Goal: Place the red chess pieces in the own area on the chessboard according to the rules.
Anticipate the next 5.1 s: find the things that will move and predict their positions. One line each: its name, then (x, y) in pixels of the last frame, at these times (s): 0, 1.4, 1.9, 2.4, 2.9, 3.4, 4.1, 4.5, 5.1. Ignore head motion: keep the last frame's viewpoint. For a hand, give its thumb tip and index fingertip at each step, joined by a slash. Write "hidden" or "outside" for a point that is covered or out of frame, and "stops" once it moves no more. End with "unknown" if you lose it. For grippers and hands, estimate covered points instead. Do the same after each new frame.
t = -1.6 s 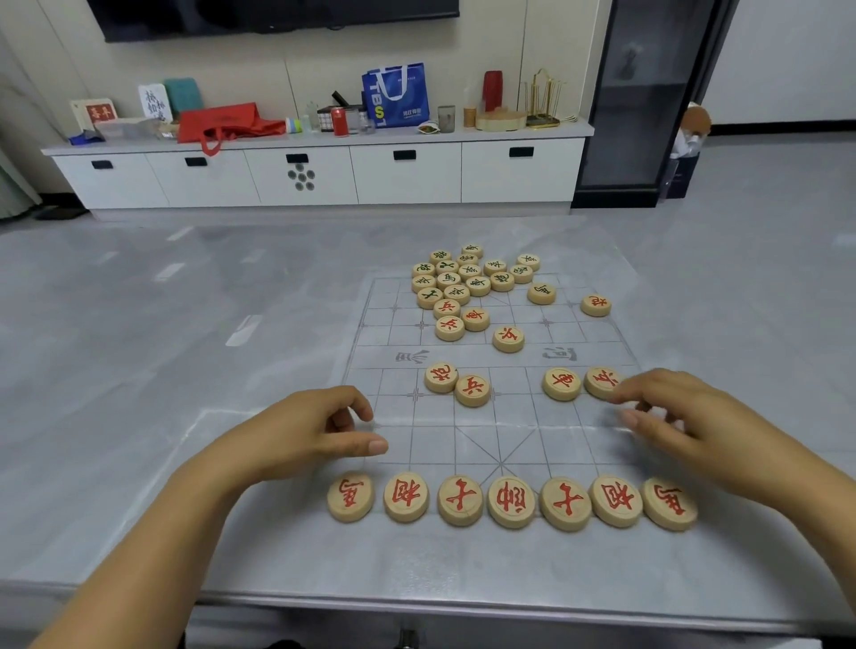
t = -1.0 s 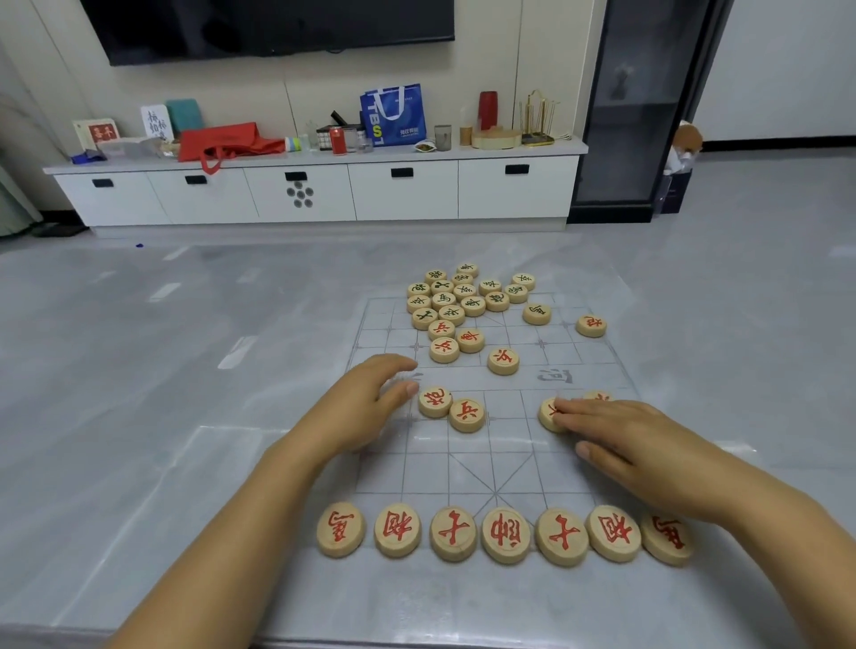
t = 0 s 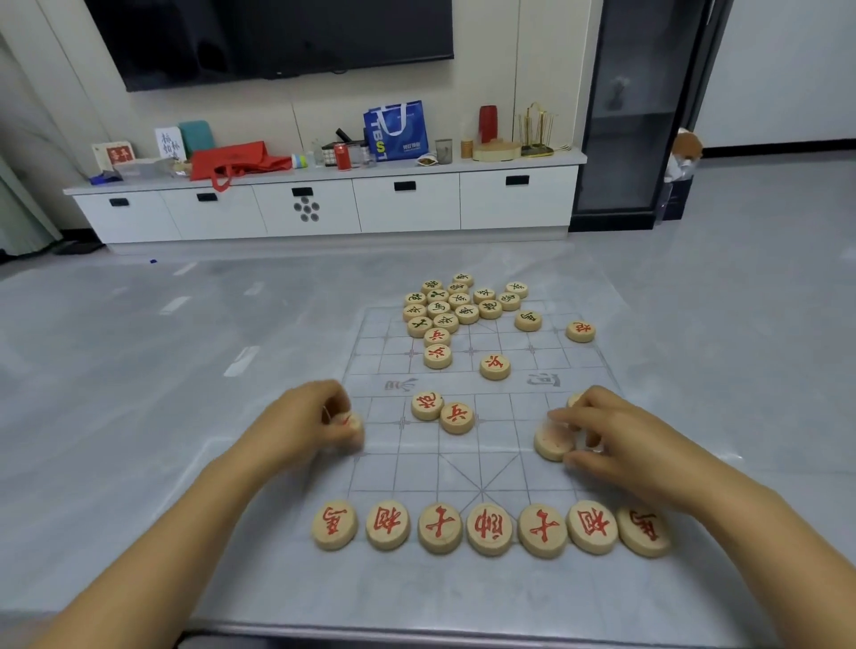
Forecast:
red chariot chess piece: (348, 428) (273, 526) (282, 528) (284, 529) (282, 532) (284, 531) (284, 529) (287, 529) hidden
red chariot chess piece: (554, 440) (699, 531) stops
left hand: (363, 426)/(350, 413) (276, 552)/(286, 505) (286, 554)/(298, 507) (285, 551)/(302, 505) (280, 572)/(297, 506) (279, 567)/(298, 505) (276, 572)/(301, 502) (285, 549)/(301, 494) (430, 422)/(451, 395)
right hand: (554, 444)/(534, 400) (721, 601)/(688, 516) (729, 591)/(667, 482) (729, 591)/(673, 485) (737, 596)/(671, 486) (740, 598)/(672, 485) (726, 591)/(670, 485) (716, 510)/(685, 483) (465, 444)/(439, 403)

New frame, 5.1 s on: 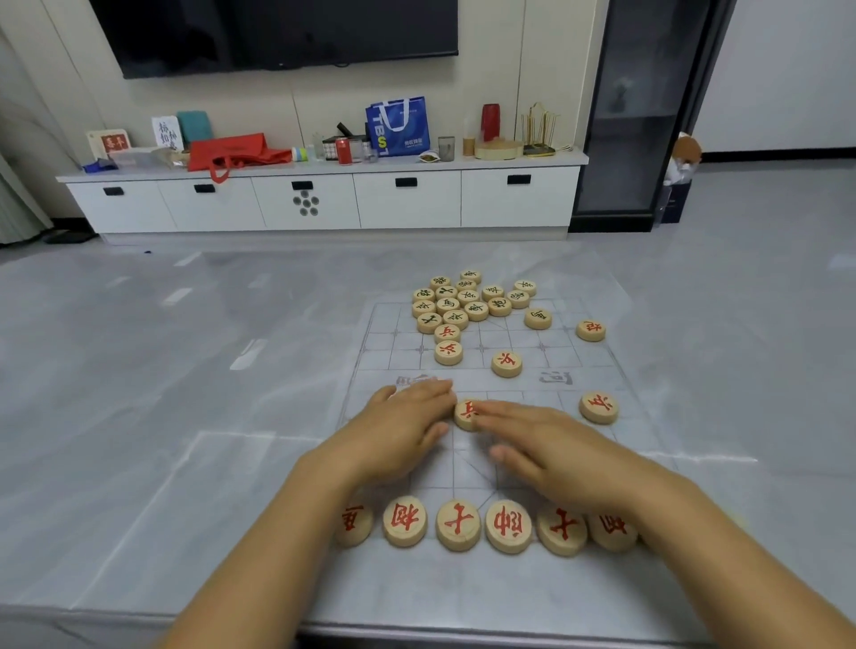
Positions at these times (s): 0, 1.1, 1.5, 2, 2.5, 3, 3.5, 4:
red cannon chess piece: hidden (406, 391) (342, 422) (361, 440) (362, 440) (371, 444) stops
red cannon chess piece: (590, 331) (645, 398) (666, 423) (614, 451) (612, 448) (625, 449) stops
red soldier chess piece: (468, 413) (493, 353) stops
left hand: (446, 417)/(466, 391) (400, 399)/(428, 384) (331, 414)/(356, 401) (313, 419)/(321, 398) (361, 443)/(375, 405) (366, 458)/(377, 405) (371, 452)/(387, 417) (371, 453)/(385, 415)
right hand: (484, 438)/(457, 398) (603, 334)/(589, 322) (675, 425)/(639, 405) (644, 443)/(627, 418) (601, 455)/(597, 423) (626, 462)/(615, 412) (616, 454)/(610, 418) (614, 453)/(608, 416)

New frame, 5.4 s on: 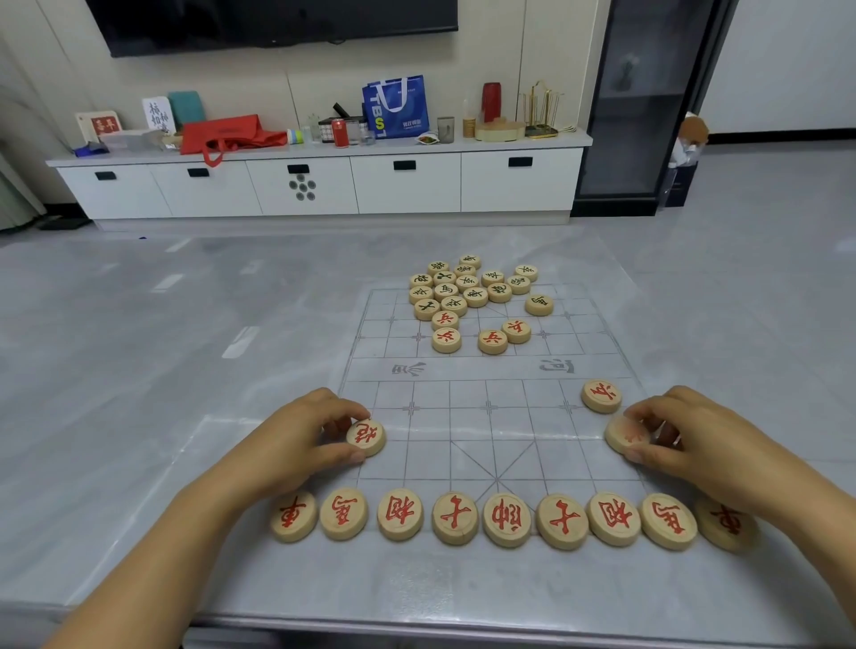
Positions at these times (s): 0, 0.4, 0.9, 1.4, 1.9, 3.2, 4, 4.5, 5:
red soldier chess piece: (602, 395) (602, 395) (594, 397) (601, 397) (661, 399) stops
red soldier chess piece: (492, 341) (492, 341) (492, 341) (492, 341) (505, 353) (554, 403) (566, 403) stops
red soldier chess piece: (516, 331) (516, 331) (516, 331) (516, 331) (516, 331) (516, 331) (516, 331) (516, 331) (519, 348)
left hand: (370, 443)/(379, 409) (369, 443)/(378, 411) (366, 417)/(373, 385) (502, 383)/(504, 350) (500, 354)/(509, 335) (573, 424)/(556, 379) (574, 416)/(569, 385) (572, 400)/(567, 367) (511, 349)/(524, 331)
right hand: (616, 442)/(614, 407) (615, 444)/(614, 411) (594, 385)/(573, 368) (583, 391)/(602, 367) (652, 408)/(640, 361) (650, 402)/(638, 364) (652, 404)/(637, 365) (649, 405)/(638, 363) (646, 410)/(638, 359)

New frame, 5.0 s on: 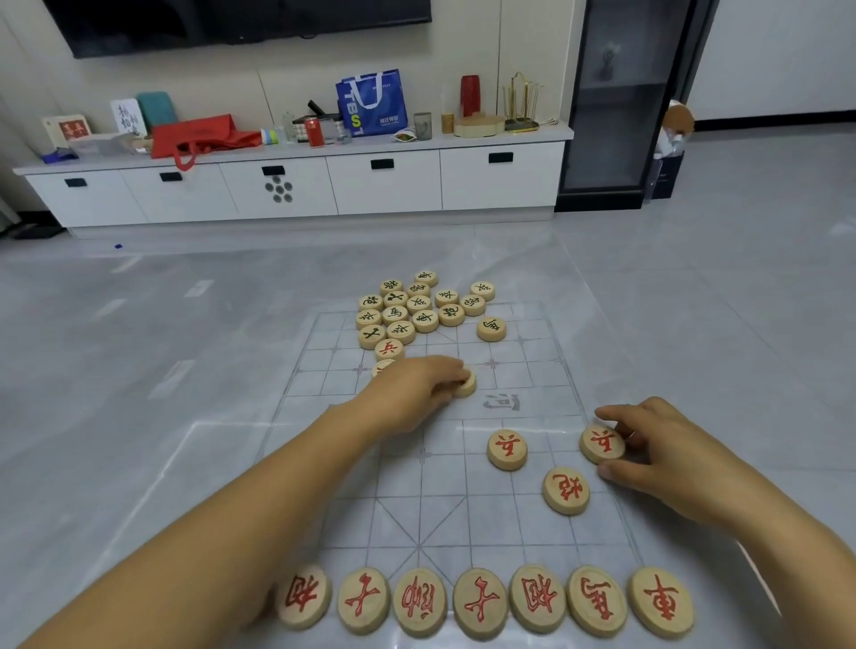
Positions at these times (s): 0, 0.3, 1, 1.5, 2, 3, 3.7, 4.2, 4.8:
red soldier chess piece: (463, 383) (419, 451) stops
red soldier chess piece: (384, 368) (384, 368) (384, 368) (384, 368) (384, 368) (308, 438) (334, 450) stops
left hand: (452, 385)/(470, 362) (406, 463)/(437, 420) (424, 457)/(444, 413) (428, 462)/(433, 422) (431, 465)/(432, 420) (311, 438)/(321, 397) (343, 450)/(328, 427) (338, 457)/(353, 418) (337, 455)/(353, 421)
right hand: (589, 457)/(585, 397) (586, 457)/(584, 399) (585, 465)/(586, 423) (587, 463)/(589, 430) (588, 467)/(589, 432) (568, 433)/(587, 389) (571, 444)/(577, 396) (600, 465)/(589, 430) (591, 471)/(583, 429)

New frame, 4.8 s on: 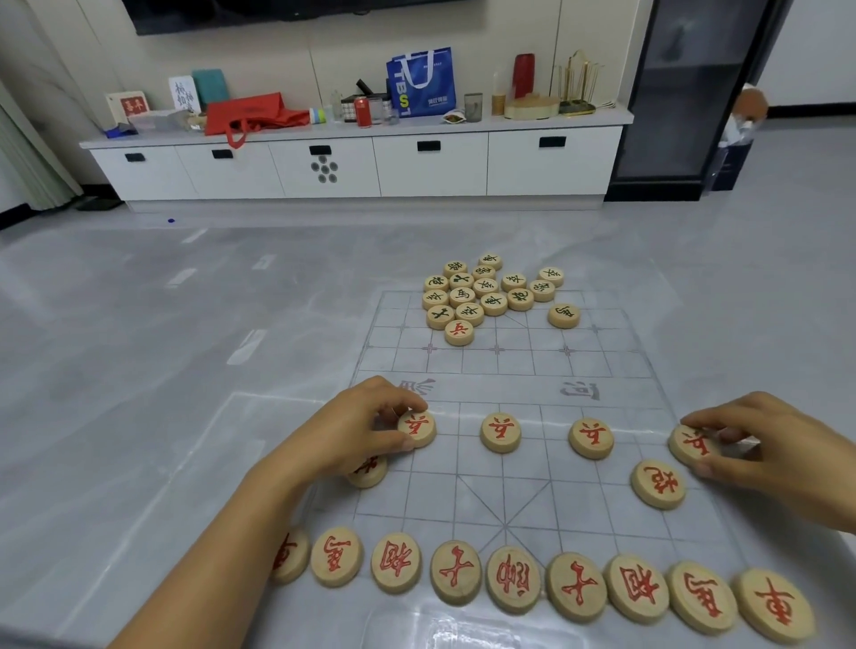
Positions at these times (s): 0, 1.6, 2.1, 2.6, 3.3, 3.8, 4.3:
red soldier chess piece: (459, 332) (332, 427) hidden hidden (336, 422) stops
left hand: (417, 431)/(432, 399) (311, 408)/(342, 382) unknown
right hand: (682, 468)/(674, 424) (712, 436)/(703, 402) unknown

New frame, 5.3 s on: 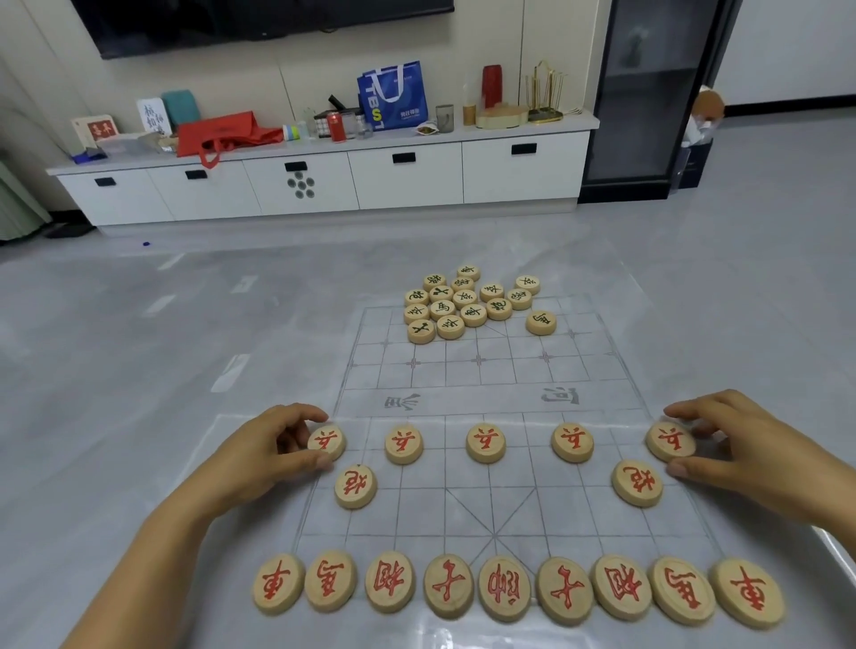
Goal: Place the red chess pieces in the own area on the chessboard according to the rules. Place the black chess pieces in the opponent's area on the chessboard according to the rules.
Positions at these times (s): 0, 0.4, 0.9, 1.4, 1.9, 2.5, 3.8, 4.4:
black horse chess piece: (540, 322) (540, 322) (536, 325) (512, 343) (489, 359) (489, 359) hidden hidden
black cannon chess piece: (499, 308) (499, 308) (499, 308) (499, 308) (499, 308) (499, 308) (447, 333) hidden
black chariot chess piece: (473, 314) (473, 314) (473, 314) (460, 328) (426, 352) stops
black soldier chess piece: (449, 327) (449, 327) (449, 327) (434, 339) (398, 362) stops
black advisor chess piece: (421, 331) (421, 331) (420, 328) (405, 337) (383, 343) stops
black soldier chess piece: (416, 313) (416, 313) (416, 313) (404, 309) (385, 323) stops
black horse chess piece: (443, 309) (443, 309) (443, 309) (431, 311) (406, 327) stops
black soldier chess piece: (465, 297) (465, 297) (465, 297) (456, 304) (414, 311) stops
black soldier chess piece: (527, 284) (527, 284) (522, 278) (490, 285) (458, 293) stops
black elephant chess piece: (519, 298) (519, 298) (516, 295) (489, 311) (465, 326) (465, 326) (462, 319) (473, 306)
left hand: (333, 451)/(332, 416) (314, 382)/(302, 356) (412, 317)/(408, 284) (417, 314)/(410, 269) (373, 289)/(371, 271) (385, 292)/(399, 288) (381, 283)/(401, 292) (380, 281)/(401, 292)
right hand: (657, 469)/(656, 407) (662, 383)/(656, 345) (520, 305)/(512, 283) (462, 307)/(468, 280) (501, 269)/(491, 252) (497, 292)/(477, 269) (455, 344)/(438, 320) (446, 352)/(421, 327)

